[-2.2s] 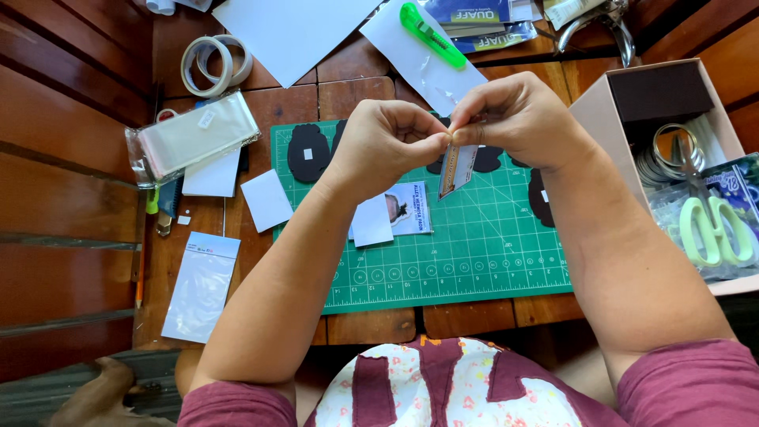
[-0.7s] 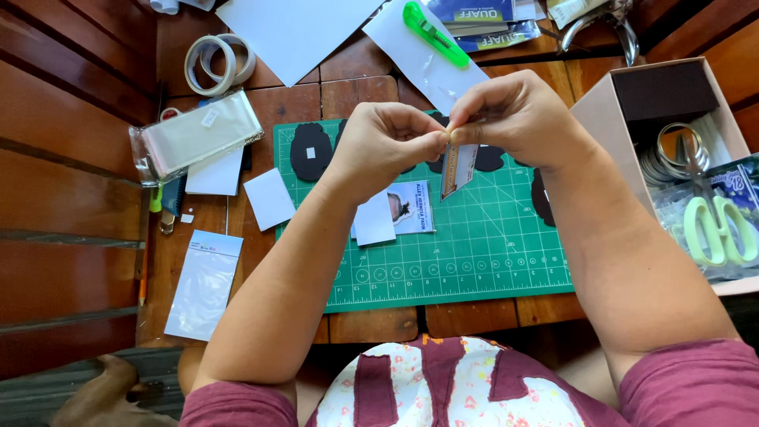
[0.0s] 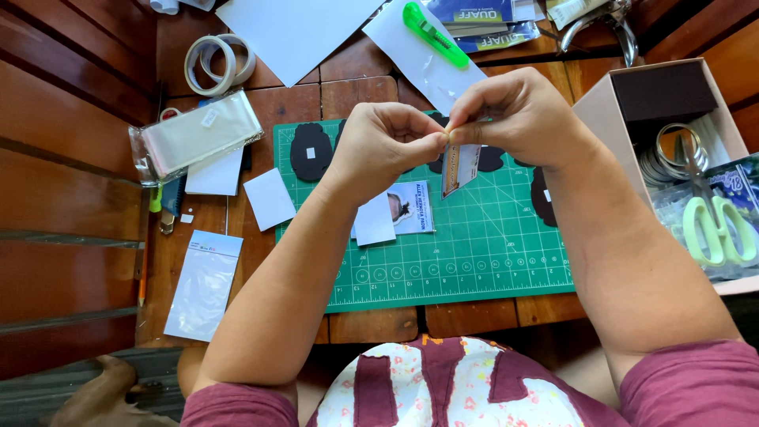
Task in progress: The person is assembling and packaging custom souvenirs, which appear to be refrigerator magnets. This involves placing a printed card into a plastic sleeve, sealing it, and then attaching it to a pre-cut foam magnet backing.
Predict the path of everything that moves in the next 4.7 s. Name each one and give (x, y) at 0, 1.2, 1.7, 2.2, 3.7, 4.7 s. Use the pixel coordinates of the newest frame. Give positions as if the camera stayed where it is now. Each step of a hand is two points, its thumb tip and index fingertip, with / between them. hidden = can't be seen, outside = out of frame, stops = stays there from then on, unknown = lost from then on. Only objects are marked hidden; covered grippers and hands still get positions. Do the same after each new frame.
printed thank-you header label: (459, 166) (453, 119) (460, 151) (451, 139) (435, 147) (433, 153)
left hand: (450, 137)/(446, 138) (430, 112)/(431, 114) (447, 134)/(449, 131) (462, 135)/(440, 123) (415, 155)/(423, 137) (440, 175)/(434, 132)
right hand: (449, 140)/(452, 128) (442, 109)/(459, 103) (454, 123)/(458, 130) (468, 109)/(465, 118) (445, 174)/(449, 131) (448, 157)/(452, 132)

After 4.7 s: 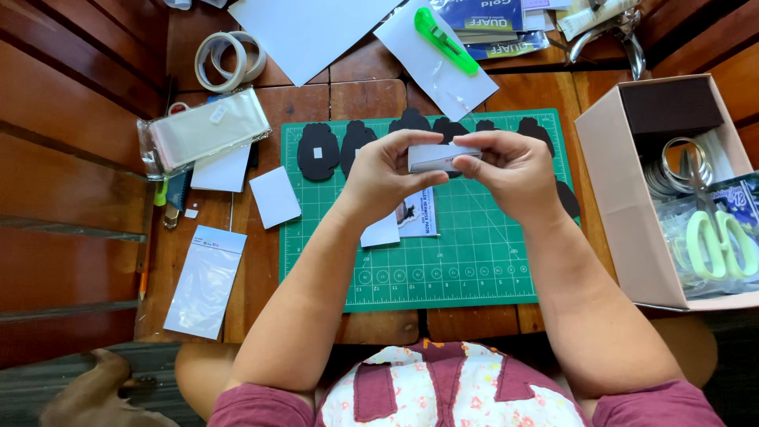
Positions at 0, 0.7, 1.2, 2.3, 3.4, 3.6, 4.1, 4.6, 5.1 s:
printed thank-you header label: (442, 158) (442, 150) (442, 152) (490, 205) stops
left hand: (449, 180)/(444, 137) (436, 153)/(433, 137) (434, 153)/(432, 137) (476, 201)/(474, 198) (469, 208)/(473, 206) (471, 203)/(471, 206) (483, 212)/(475, 204) (473, 206)/(469, 204) (486, 217)/(472, 191)
right hand: (457, 162)/(462, 139) (452, 157)/(457, 133) (454, 151)/(460, 139) (499, 200)/(499, 195) (499, 201)/(498, 205) (504, 202)/(500, 204) (484, 216)/(496, 206) (513, 209)/(510, 195) (514, 211)/(508, 195)

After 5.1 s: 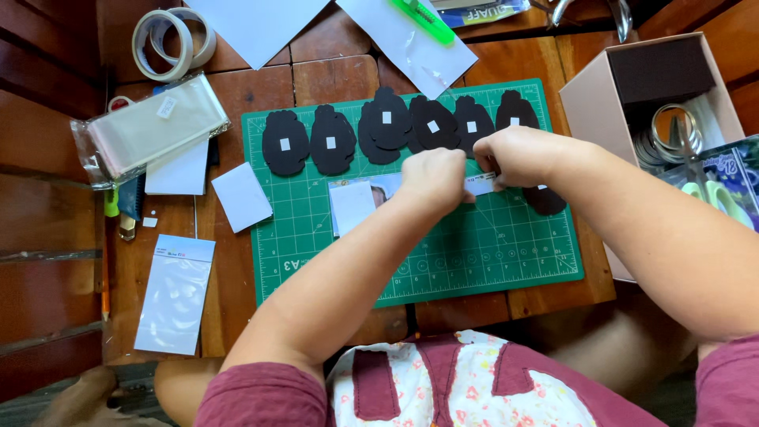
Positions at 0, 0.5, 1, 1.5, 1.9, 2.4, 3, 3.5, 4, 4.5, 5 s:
printed thank-you header label: (476, 185) (469, 186) (467, 190) (460, 171) (466, 150) (446, 143) (440, 147) (443, 144) (446, 146) (435, 138) (435, 137)
left hand: (468, 200)/(453, 173) (447, 202)/(446, 169) (451, 199)/(448, 178) (461, 190)/(464, 151) (464, 157)/(457, 141) (431, 103)/(438, 100) (434, 110)/(432, 114) (436, 109)/(433, 111) (432, 112)/(433, 117) (420, 99)/(423, 104) (424, 118)/(429, 114)
right hand: (497, 191)/(491, 175) (499, 189)/(487, 171) (471, 201)/(477, 189) (463, 184)/(473, 171) (465, 135)/(477, 101) (439, 111)/(445, 95) (436, 109)/(433, 102) (439, 106)/(436, 100) (439, 109)/(436, 101) (437, 107)/(432, 100) (455, 94)/(450, 108)

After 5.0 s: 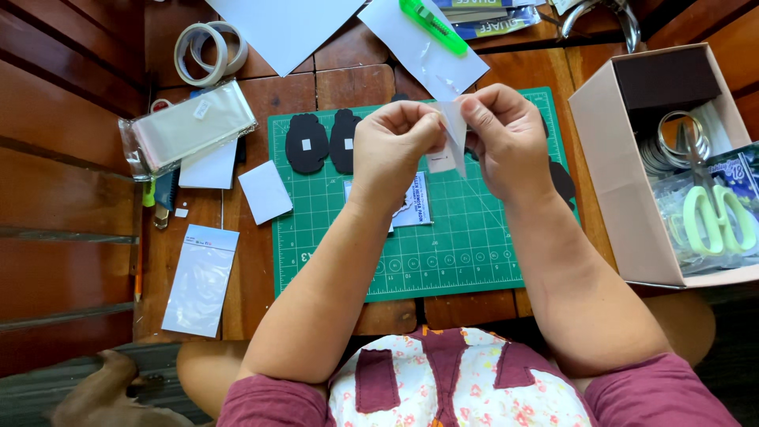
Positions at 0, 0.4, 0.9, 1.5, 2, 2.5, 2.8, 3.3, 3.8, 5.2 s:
printed thank-you header label: (448, 138) (447, 127) (444, 139) (461, 143) (477, 140) (464, 187) (456, 190) (449, 194) stops
left hand: (439, 120)/(443, 116) (465, 120)/(445, 112) (416, 111)/(422, 119) (434, 138)/(440, 140) (455, 149)/(447, 153) (420, 213)/(418, 187) (428, 218)/(424, 178) stops
right hand: (468, 98)/(463, 111) (476, 93)/(474, 108) (485, 100)/(477, 113) (464, 157)/(475, 135) (472, 137)/(486, 125) (462, 187)/(462, 169) (453, 193)/(453, 173) (446, 197)/(445, 176) stops

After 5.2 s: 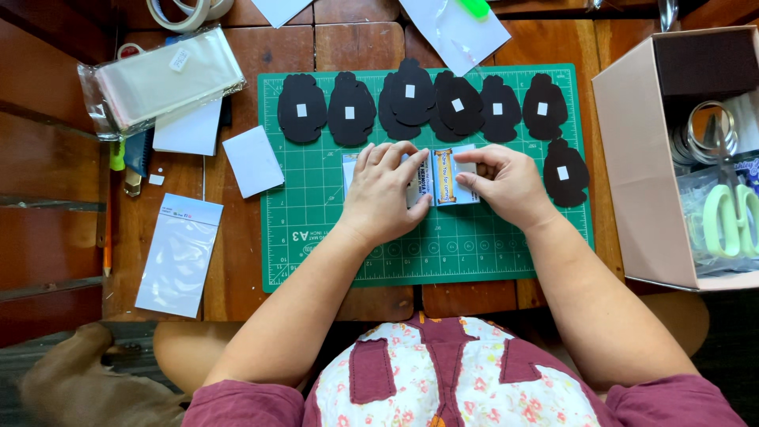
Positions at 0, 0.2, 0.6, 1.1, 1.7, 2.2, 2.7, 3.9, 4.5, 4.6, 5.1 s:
photo card in clear plastic sleeve: (407, 179) (407, 179) (408, 180) (408, 180) (408, 180) (408, 180) (409, 180) (410, 181) (405, 177) (398, 177) (393, 172)
left hand: (426, 198)/(426, 152) (426, 198)/(426, 153) (427, 198)/(426, 152) (427, 198)/(426, 152) (426, 197)/(426, 153) (426, 198)/(426, 153) (427, 198)/(426, 153) (433, 200)/(434, 152) (437, 205)/(435, 154) (436, 203)/(435, 154) (422, 217)/(441, 186)
right hand: (456, 179)/(453, 158) (456, 179)/(454, 157) (456, 179)/(455, 156) (457, 178)/(454, 156) (457, 178)/(454, 156) (456, 178)/(454, 156) (456, 178)/(453, 156) (457, 178)/(454, 156) (455, 177)/(455, 154) (458, 175)/(456, 157) (481, 167)/(460, 156)

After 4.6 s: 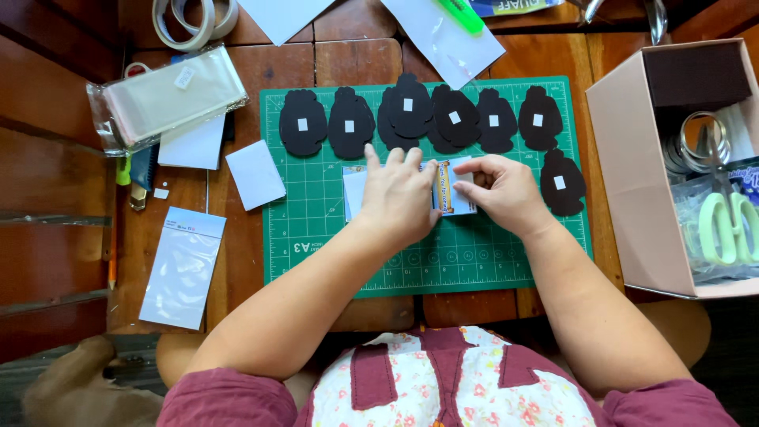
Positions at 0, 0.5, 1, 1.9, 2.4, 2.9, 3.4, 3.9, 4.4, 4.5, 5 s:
printed thank-you header label: (455, 186) (453, 186) (454, 189) (438, 184) (428, 181) (447, 191) (448, 190) (453, 188) (432, 192) (452, 190) (448, 188)
photo card in clear plastic sleeve: (397, 189) (393, 183) (393, 183) (389, 177) (387, 183) (400, 204) (384, 202) (379, 201) (375, 203) (382, 202) (392, 200)
small white square card: (355, 193) (355, 193) (351, 197) (352, 203) (318, 181) (328, 197) stops
white label backing paper: hidden hidden hidden hidden hidden hidden (455, 171) (475, 112) (323, 181) stops
left hand: (435, 214)/(432, 166) (422, 228)/(439, 197) (430, 239)/(434, 178) (445, 225)/(427, 198) (394, 186)/(396, 180) (404, 180)/(407, 160) (434, 209)/(427, 170) (440, 222)/(425, 167) (428, 207)/(424, 167) (431, 210)/(427, 169) (430, 209)/(427, 173)
right hand: (455, 186)/(454, 169) (478, 178)/(457, 168) (457, 189)/(455, 182) (437, 173)/(420, 159) (433, 189)/(434, 155) (455, 189)/(468, 142) (459, 183)/(467, 189) (486, 122)/(490, 121) (390, 162)/(386, 144) (451, 155)/(452, 138) (470, 174)/(464, 156)

